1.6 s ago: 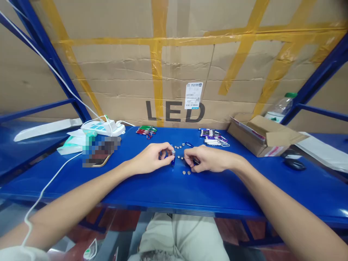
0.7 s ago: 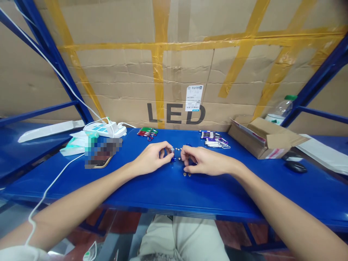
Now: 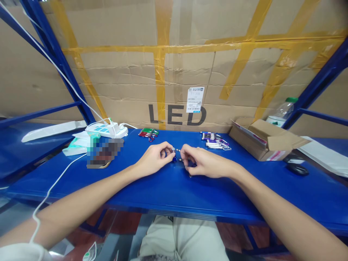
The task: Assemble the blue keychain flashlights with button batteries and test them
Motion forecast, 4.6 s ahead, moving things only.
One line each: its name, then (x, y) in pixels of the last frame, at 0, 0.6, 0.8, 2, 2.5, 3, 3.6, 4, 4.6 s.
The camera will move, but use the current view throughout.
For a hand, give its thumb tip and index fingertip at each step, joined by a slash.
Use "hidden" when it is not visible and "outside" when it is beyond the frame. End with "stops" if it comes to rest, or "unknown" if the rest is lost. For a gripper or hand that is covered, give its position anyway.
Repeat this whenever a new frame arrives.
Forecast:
blue keychain flashlight body: (175, 157) (178, 164) (178, 165) (180, 166) (179, 166) (179, 166) (178, 159) (178, 158) (179, 164)
silver button battery: (183, 167) (180, 159) (180, 160) (182, 162) (182, 162) hidden hidden hidden hidden
silver button battery: (190, 176) (190, 176) (190, 176) (190, 176) (190, 176) (190, 176) (190, 175) (187, 166) (182, 161)
left hand: (176, 155)/(174, 153) (181, 165)/(179, 165) (181, 166)/(179, 164) (183, 170)/(180, 167) (183, 170)/(180, 167) (183, 170)/(181, 165) (181, 162)/(178, 157) (181, 163)/(178, 159) (183, 170)/(179, 166)
right hand: (191, 170)/(185, 162) (184, 161)/(182, 153) (185, 162)/(183, 153) (184, 164)/(176, 151) (184, 163)/(176, 150) (184, 162)/(177, 152) (194, 176)/(192, 174) (192, 168)/(191, 166) (185, 163)/(185, 159)

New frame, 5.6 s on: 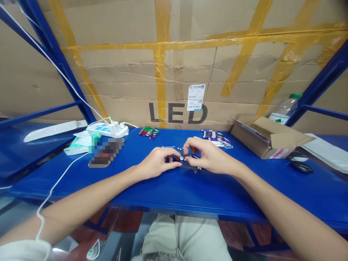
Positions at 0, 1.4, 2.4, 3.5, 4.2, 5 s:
blue keychain flashlight body: (179, 160) (179, 160) (181, 162) (179, 159) (179, 155) (176, 151)
silver button battery: (195, 172) (189, 156) (184, 159) hidden hidden hidden
left hand: (182, 164)/(182, 160) (183, 165)/(182, 160) (183, 167)/(182, 162) (182, 162)/(183, 159) (181, 158)/(182, 156) (178, 153)/(181, 153)
right hand: (189, 158)/(188, 156) (193, 159)/(189, 153) (188, 161)/(182, 155) (193, 154)/(190, 152) (188, 153)/(186, 153) (186, 151)/(184, 148)

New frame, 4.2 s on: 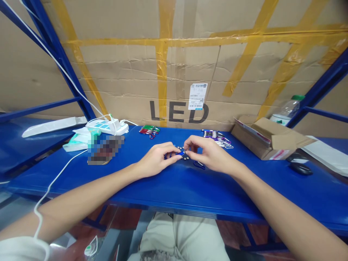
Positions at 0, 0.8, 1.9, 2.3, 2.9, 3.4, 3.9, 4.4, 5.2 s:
blue keychain flashlight body: (179, 154) (177, 150) (175, 150) (175, 150) (176, 149) (174, 148) (176, 150) (173, 149) (171, 149)
left hand: (181, 156)/(182, 155) (178, 152)/(181, 152) (177, 153)/(179, 149) (177, 153)/(179, 149) (177, 152)/(178, 149) (177, 149)/(178, 147) (178, 153)/(180, 149) (177, 147)/(177, 153) (178, 149)/(179, 150)
right hand: (188, 152)/(187, 152) (186, 150)/(184, 146) (181, 148)/(184, 152) stops

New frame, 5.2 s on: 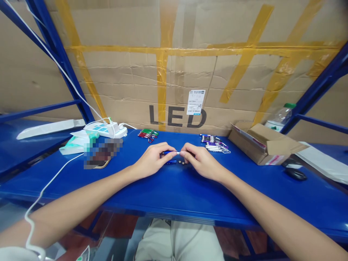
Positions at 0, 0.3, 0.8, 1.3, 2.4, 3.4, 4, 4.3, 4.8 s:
blue carabiner clip: hidden hidden hidden (191, 170) (186, 151) (185, 152) (182, 150) stops
right hand: (180, 151)/(183, 159) (182, 150)/(185, 159) (187, 159)/(193, 163) (191, 175)/(197, 172) (183, 147)/(187, 151) (184, 147)/(178, 146) (184, 147)/(174, 144) (183, 145)/(176, 142) (183, 148)/(174, 143)

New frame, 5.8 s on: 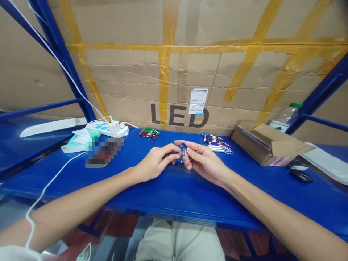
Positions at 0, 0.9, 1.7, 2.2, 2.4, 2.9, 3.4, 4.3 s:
blue keychain flashlight body: (175, 154) (175, 151) (172, 148) (175, 148) (177, 148) (179, 157) (179, 178) (179, 178)
blue carabiner clip: (183, 149) (184, 147) (186, 146) (191, 147) (194, 148) (195, 159) (194, 181) (194, 179)
silver flashlight end cap: (181, 154) (180, 152) (177, 147) (181, 148) (185, 148) (187, 157) (185, 179) (185, 177)
left hand: (178, 155)/(180, 155) (178, 154)/(180, 152) (174, 148)/(177, 147) (176, 151)/(177, 149) (176, 151)/(176, 150) (177, 158)/(176, 158) (176, 180)/(173, 178) (171, 158)/(170, 156)
right hand: (186, 149)/(176, 143) (187, 149)/(176, 143) (189, 144)/(179, 142) (193, 144)/(189, 149) (196, 143)/(194, 149) (188, 148)/(198, 157) (194, 176)/(202, 179) (181, 165)/(176, 161)

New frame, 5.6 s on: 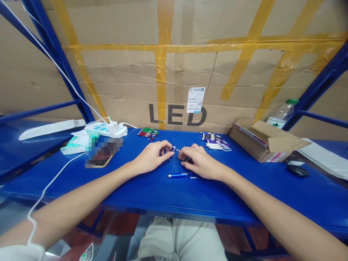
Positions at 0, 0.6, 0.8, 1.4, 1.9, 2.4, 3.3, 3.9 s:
right hand: (183, 163)/(182, 162) (185, 166)/(181, 164) (185, 167)/(181, 164) (189, 164)/(183, 163) (191, 164)/(186, 164) (185, 169)/(185, 165) (194, 159)/(190, 159) (194, 162)/(188, 160)

